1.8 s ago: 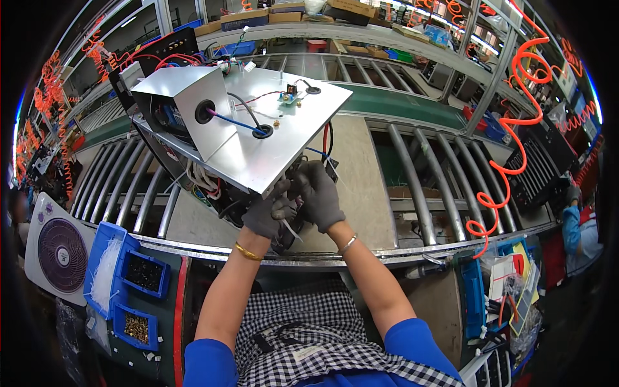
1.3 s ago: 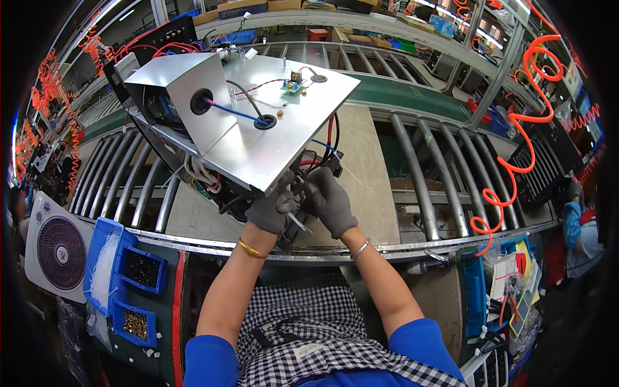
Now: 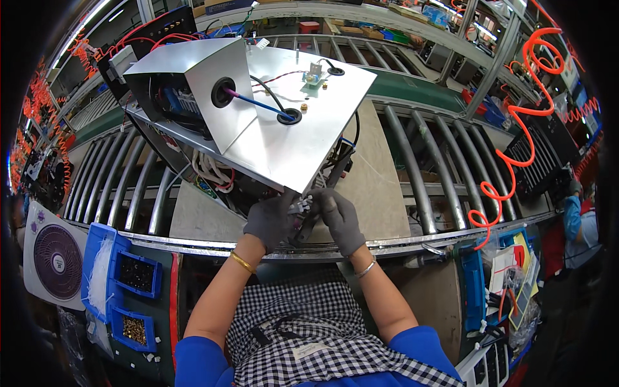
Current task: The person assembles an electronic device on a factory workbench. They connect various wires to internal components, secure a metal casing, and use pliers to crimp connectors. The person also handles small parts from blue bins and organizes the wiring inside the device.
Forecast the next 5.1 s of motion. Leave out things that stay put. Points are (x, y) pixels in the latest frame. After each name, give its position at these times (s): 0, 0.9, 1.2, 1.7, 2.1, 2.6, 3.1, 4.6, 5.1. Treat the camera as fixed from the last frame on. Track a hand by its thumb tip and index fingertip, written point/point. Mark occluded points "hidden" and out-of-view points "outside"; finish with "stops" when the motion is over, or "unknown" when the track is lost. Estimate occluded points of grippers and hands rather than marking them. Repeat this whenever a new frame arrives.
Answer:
left hand: (299, 221)/(293, 195) (307, 218)/(312, 202) (309, 196)/(313, 183) (324, 196)/(322, 201) (315, 187)/(316, 197) (310, 171)/(318, 179) (311, 165)/(315, 168) (314, 168)/(323, 177) (314, 170)/(325, 179)
right hand: (318, 201)/(312, 195) (356, 190)/(354, 190) (343, 186)/(343, 182) (341, 193)/(344, 191) (336, 187)/(342, 186) (337, 186)/(342, 183) (338, 195)/(341, 188) stops

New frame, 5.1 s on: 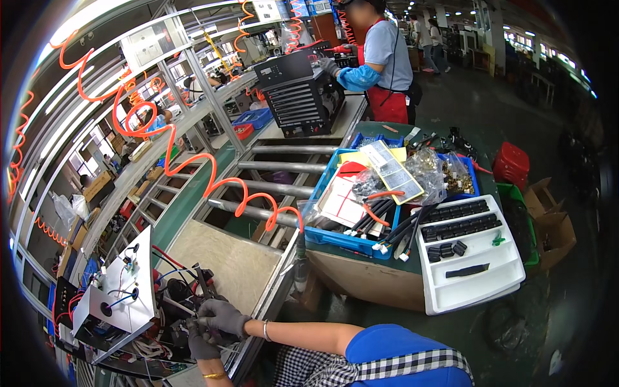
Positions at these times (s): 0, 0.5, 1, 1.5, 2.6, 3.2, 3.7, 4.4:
bunch of white zip ties: hidden hidden hidden hidden (201, 334) hidden hidden (228, 360)
left hand: (185, 320)/(199, 315) (184, 321)/(196, 318) (185, 319)/(197, 321) (190, 317)/(193, 319) (206, 329)/(202, 330) (209, 336)/(201, 328) (243, 357)/(231, 345) (210, 347)/(219, 346)
right hand: (201, 321)/(202, 316) (199, 320)/(201, 315) (199, 322)/(200, 315) (201, 317)/(199, 311) (200, 297)/(199, 301) (210, 323)/(203, 320) (232, 361)/(224, 354) (206, 322)/(207, 318)

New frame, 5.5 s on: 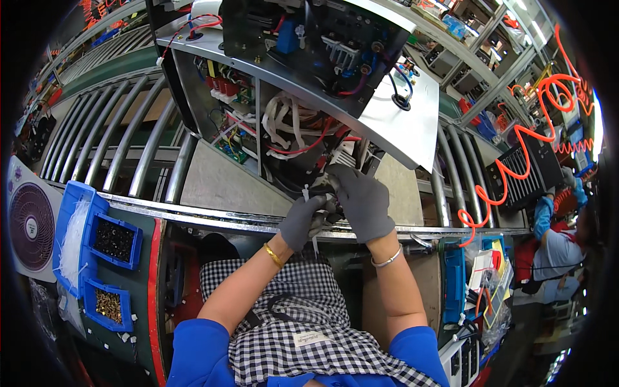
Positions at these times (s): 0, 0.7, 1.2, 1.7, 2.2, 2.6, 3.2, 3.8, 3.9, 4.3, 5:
bunch of white zip ties: (310, 221) (286, 232) (300, 230) (296, 232) (283, 206) (284, 200) (278, 192) (308, 133) (309, 137) stops
white zip tie: (327, 193) (306, 198) (311, 196) (306, 194) (305, 203) (305, 196) (305, 201) (305, 210) stops
left hand: (321, 198)/(329, 208) (293, 205)/(299, 207) (301, 198)/(307, 202) (302, 204)/(310, 210) (296, 190)/(298, 204) (296, 186)/(299, 197) (291, 183)/(295, 187) (329, 136)/(325, 128) (329, 140)/(325, 133) (328, 146)/(320, 136) (325, 139)/(324, 130)
right hand: (335, 180)/(335, 171) (316, 203)/(320, 198) (315, 208)/(318, 200) (314, 210)/(311, 202) (315, 219)/(313, 213) (307, 204)/(307, 203) (314, 209)/(316, 193) (329, 163)/(330, 135) (325, 170)/(326, 137) (331, 159)/(327, 137) (415, 153)/(408, 148)

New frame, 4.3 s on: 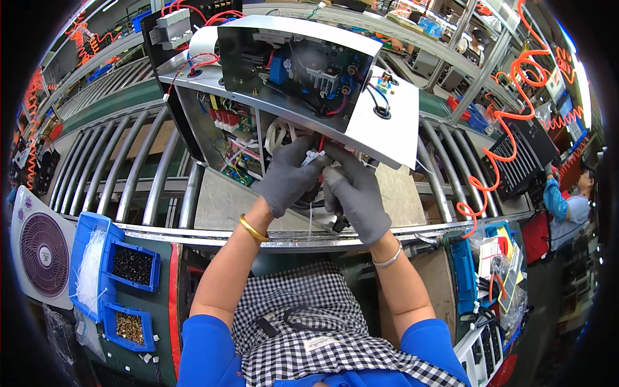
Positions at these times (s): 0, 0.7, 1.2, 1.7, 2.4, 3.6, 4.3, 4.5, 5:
bunch of white zip ties: (311, 158) (308, 158) (289, 149) (281, 177) (294, 178) (296, 178) (279, 170) (273, 168) (293, 141)
white zip tie: hidden hidden hidden hidden (326, 162) (318, 159) (313, 166) (320, 175) (313, 177)
left hand: (326, 160)/(318, 153) (323, 155)/(321, 147) (307, 140)/(313, 156) (300, 169)/(307, 181) (314, 166)/(322, 173) (313, 170)/(319, 179) (304, 153)/(315, 159) (292, 149)/(289, 138) (311, 130)/(303, 113)
right hand: (329, 172)/(324, 153) (405, 157)/(398, 153) (347, 151)/(346, 147) (331, 167)/(333, 157) (336, 180)/(336, 170) (327, 189)/(330, 181) (321, 183)/(312, 182) (347, 201)/(339, 190) (382, 210)/(371, 206)

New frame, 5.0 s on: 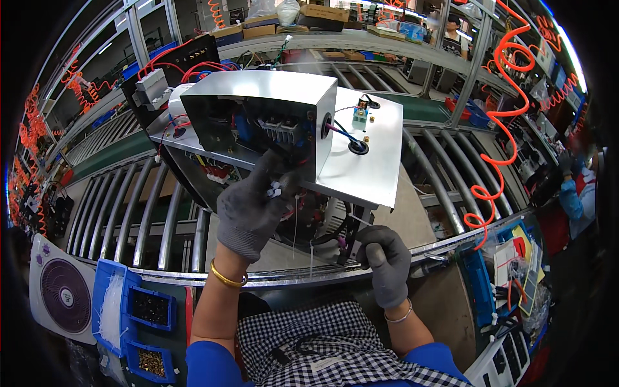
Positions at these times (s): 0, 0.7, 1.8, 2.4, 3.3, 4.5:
orange-handled cutting pliers: (513, 287) (513, 287) (513, 283) (531, 274) (319, 256) (287, 211)
bunch of white zip ties: (274, 191) (263, 187) hidden hidden (311, 277) (265, 258)
left hand: (288, 178)/(280, 160) (283, 174)/(272, 150) (256, 165)/(250, 146) (264, 168)/(251, 141) (324, 267)/(326, 243) (282, 244)/(294, 232)
right hand: (373, 245)/(364, 241) (402, 230)/(394, 227) (506, 276)/(512, 275) (530, 268)/(528, 266) (341, 279)/(333, 229) (342, 177)/(287, 184)

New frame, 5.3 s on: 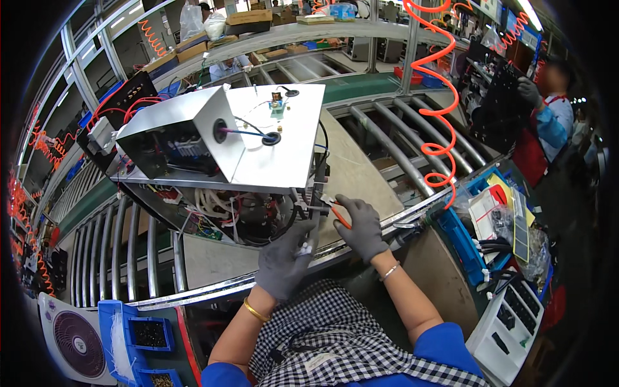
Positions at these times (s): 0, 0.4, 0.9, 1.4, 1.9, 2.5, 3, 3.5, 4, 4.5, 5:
orange-handled cutting pliers: (335, 211) (323, 204) (336, 200) (338, 207) (339, 214) (327, 215) (327, 222) (290, 229) (285, 233) (289, 226) (282, 214)
bunch of white zip ties: (305, 249) (313, 190) (328, 192) (353, 182) (347, 253) (317, 228) (305, 232) (251, 269) (272, 270) (254, 271) (222, 243)
white zip tie: (235, 227) (235, 227) (235, 227) (235, 227) (235, 227) (235, 227) (235, 227) (235, 227) (235, 227) (235, 227) (235, 207)
left hand: (308, 243)/(307, 223) (309, 197)/(311, 180) (326, 189)/(335, 173) (340, 179)/(344, 159) (338, 250)/(351, 237) (313, 231)/(315, 200) (306, 235)/(301, 217) (257, 261)/(266, 260) (271, 248)/(280, 251) (255, 251)/(252, 237) (260, 230)/(254, 200)
right hand: (338, 224)/(340, 196) (323, 214)/(324, 186) (330, 209)/(337, 184) (329, 190)/(340, 171) (341, 220)/(337, 194) (331, 217)/(322, 198) (328, 224)/(317, 206) (304, 229)/(286, 227) (301, 233)/(287, 231) (302, 225)/(282, 211) (293, 218)/(273, 190)

